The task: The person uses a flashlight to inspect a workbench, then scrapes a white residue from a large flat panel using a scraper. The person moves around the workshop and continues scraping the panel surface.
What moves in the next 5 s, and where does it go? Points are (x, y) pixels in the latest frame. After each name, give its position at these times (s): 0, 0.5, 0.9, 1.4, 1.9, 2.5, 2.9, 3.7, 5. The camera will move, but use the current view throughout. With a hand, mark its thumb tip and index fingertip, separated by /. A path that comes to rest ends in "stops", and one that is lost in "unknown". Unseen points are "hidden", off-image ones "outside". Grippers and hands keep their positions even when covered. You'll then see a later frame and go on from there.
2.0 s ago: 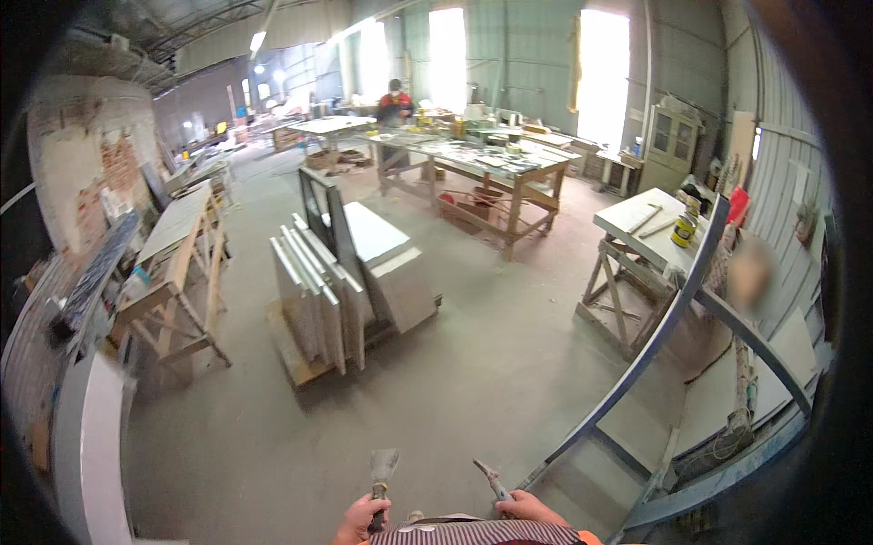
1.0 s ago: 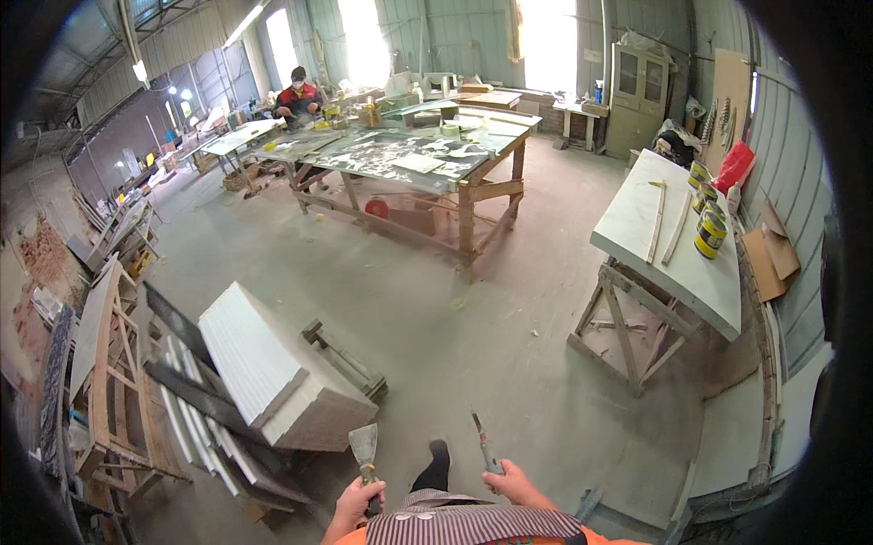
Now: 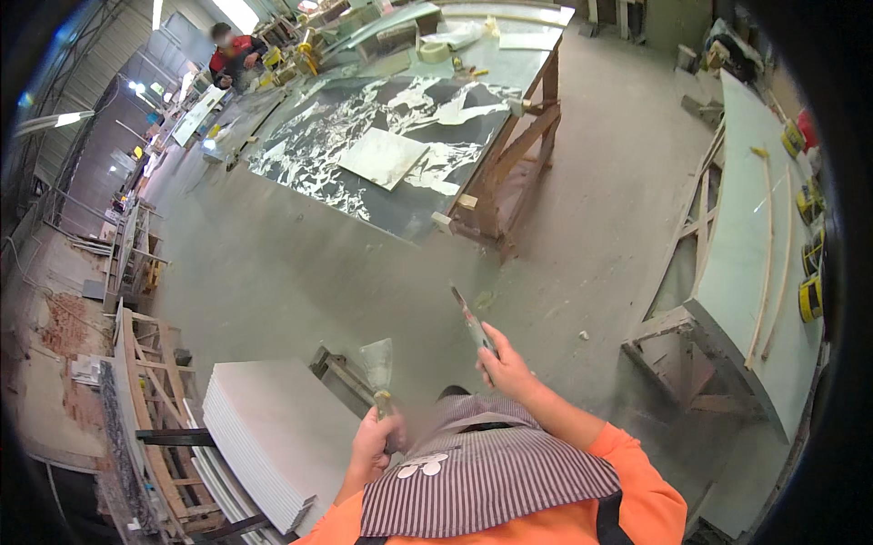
putty knife with yellow-black handle: (382, 391) (366, 297) (369, 286) (371, 283) (372, 280) (369, 279) (370, 275) (412, 202) (387, 173)
wide razor scraper with grey handle: (472, 323) (444, 301) (433, 302) (437, 291) (440, 286) (435, 291) (437, 290) (548, 278) (510, 170)
left hand: (396, 416)/(392, 413) (372, 338)/(367, 339) (368, 325)/(362, 328) (369, 324)/(363, 326) (370, 322)/(365, 324) (367, 322)/(362, 322) (370, 318)/(363, 317) (407, 228)/(397, 214) (461, 246)/(434, 230)
right hand: (480, 351)/(484, 326) (447, 330)/(453, 305) (436, 334)/(439, 311) (440, 320)/(447, 295) (438, 319)/(445, 297) (434, 321)/(439, 302) (437, 317)/(444, 295) (544, 313)/(553, 297) (540, 168)/(515, 155)

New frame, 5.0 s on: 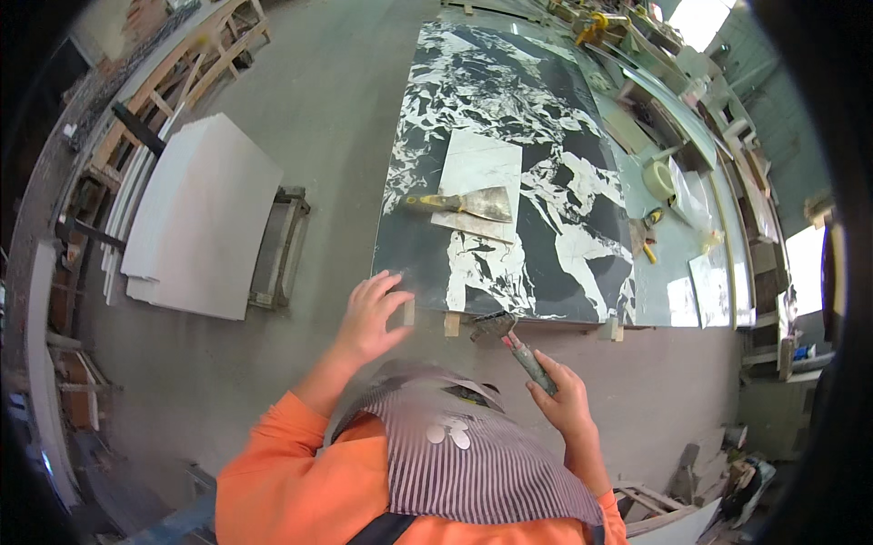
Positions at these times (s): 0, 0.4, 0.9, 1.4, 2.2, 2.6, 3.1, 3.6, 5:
wide razor scraper with grey handle: (520, 352) (528, 344) (494, 340) (488, 340) (473, 337) (496, 339) (532, 348) (525, 305) (437, 269)
right hand: (531, 387)/(539, 353) (539, 378)/(544, 345) (507, 372)/(510, 340) (502, 376)/(505, 342) (493, 378)/(494, 344) (508, 375)/(513, 340) (533, 391)/(541, 371) (526, 348)/(532, 332) (393, 306)/(436, 312)

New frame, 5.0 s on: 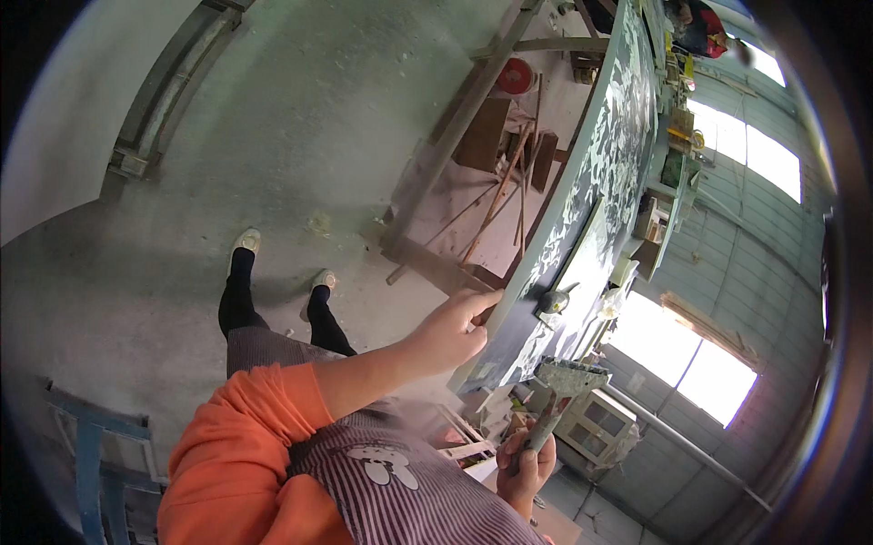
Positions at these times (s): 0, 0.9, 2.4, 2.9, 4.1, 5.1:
wide razor scraper with grey handle: (554, 409) (545, 409) (510, 428) (510, 424) (514, 420) (487, 405)
left hand: (477, 328)/(500, 291) (447, 343)/(441, 344) (446, 372)/(439, 366) (439, 375)/(433, 368) (450, 374)/(440, 369) (399, 402)/(391, 398)
right hand: (531, 452)/(527, 427) (524, 453)/(524, 419) (484, 454)/(487, 441) (483, 452)/(485, 439) (486, 449)/(488, 434) (466, 431)/(464, 423)

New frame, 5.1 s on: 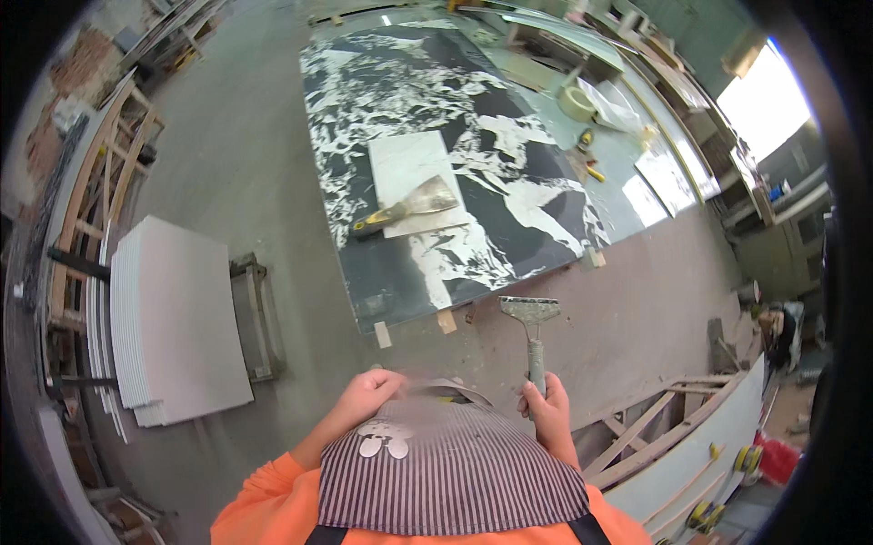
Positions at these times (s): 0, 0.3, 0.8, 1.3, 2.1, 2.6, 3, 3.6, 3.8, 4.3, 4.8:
wide razor scraper with grey handle: (533, 342) (525, 350) (556, 306) (543, 301) (517, 309) (511, 310) (501, 312) (465, 328) (503, 337) (487, 360) (413, 328)
left hand: (400, 384)/(402, 386) (405, 391)/(400, 388) (416, 390)/(408, 405) (431, 402)/(424, 416) (436, 403)/(429, 417) (438, 402)/(431, 416) (439, 402)/(433, 414) (437, 403)/(430, 417) (425, 406)/(421, 418) (389, 332)/(393, 320) (385, 291)/(409, 277)
right hand: (527, 384)/(529, 378) (526, 387)/(532, 373) (568, 336)/(575, 313) (562, 327)/(564, 305) (535, 334)/(538, 311) (524, 338)/(527, 313) (518, 339)/(520, 315) (494, 352)/(495, 327) (519, 368)/(516, 348) (472, 402)/(480, 379) (394, 368)/(416, 348)

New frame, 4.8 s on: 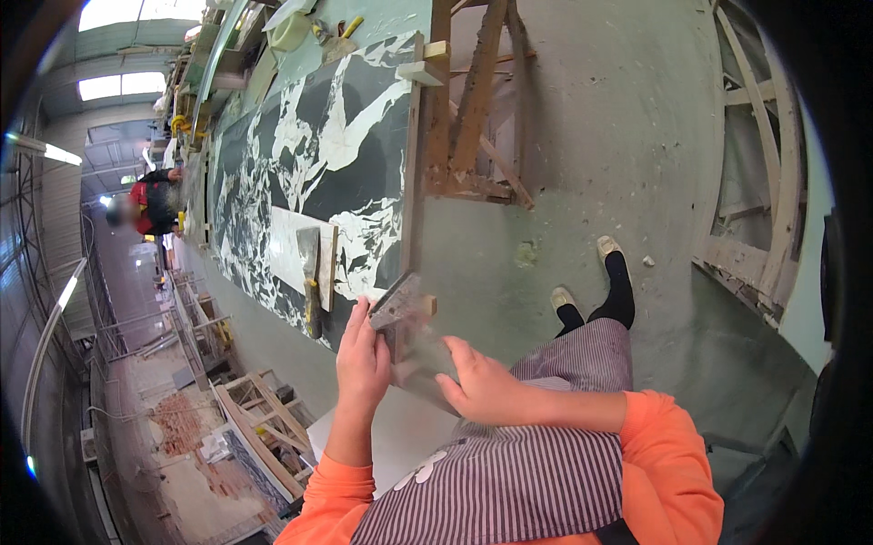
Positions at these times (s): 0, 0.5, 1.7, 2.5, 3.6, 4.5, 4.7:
wide razor scraper with grey handle: (420, 334) (410, 340) (418, 242) (412, 288) (420, 174) (419, 158) (419, 136)
right hand: (443, 380)/(451, 338) (428, 384)/(436, 351) (426, 313)/(438, 277) (422, 327)/(432, 292) (427, 225)/(439, 204) (423, 204)/(438, 194) (419, 192)/(434, 183)

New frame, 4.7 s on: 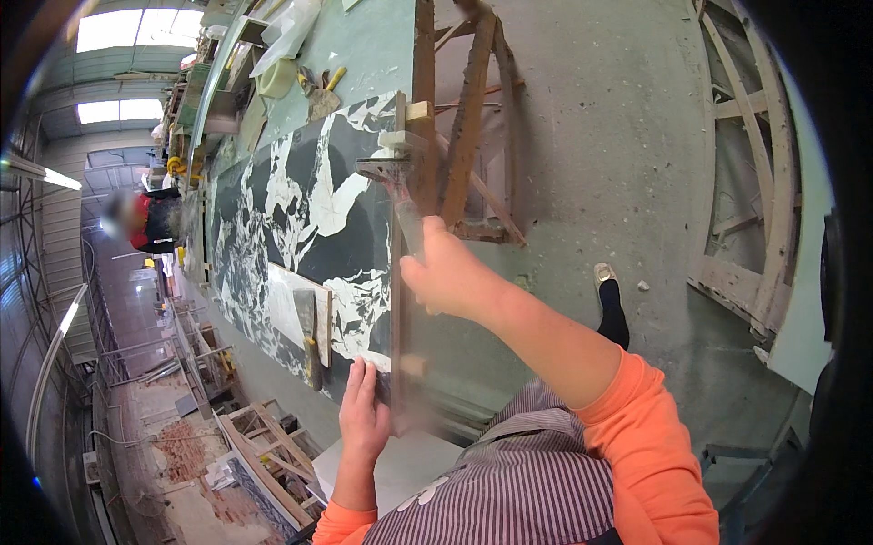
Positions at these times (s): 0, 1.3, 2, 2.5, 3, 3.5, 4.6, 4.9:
wide razor scraper with grey handle: (404, 206) (405, 337) (406, 331) (406, 337) (445, 331) (453, 258) (446, 54) (447, 36)
left hand: (373, 401)/(371, 365) (373, 401)/(369, 364) (370, 401)/(368, 359) (369, 400)/(367, 358) (370, 401)/(369, 358) (372, 400)/(369, 359) (478, 229)/(475, 219) (506, 164)/(499, 165)
right hand: (405, 264)/(421, 251) (419, 386)/(430, 360) (420, 385)/(432, 363) (419, 390)/(424, 362) (456, 378)/(440, 365) (460, 316)/(444, 300) (481, 51)/(465, 65) (484, 32)/(475, 39)

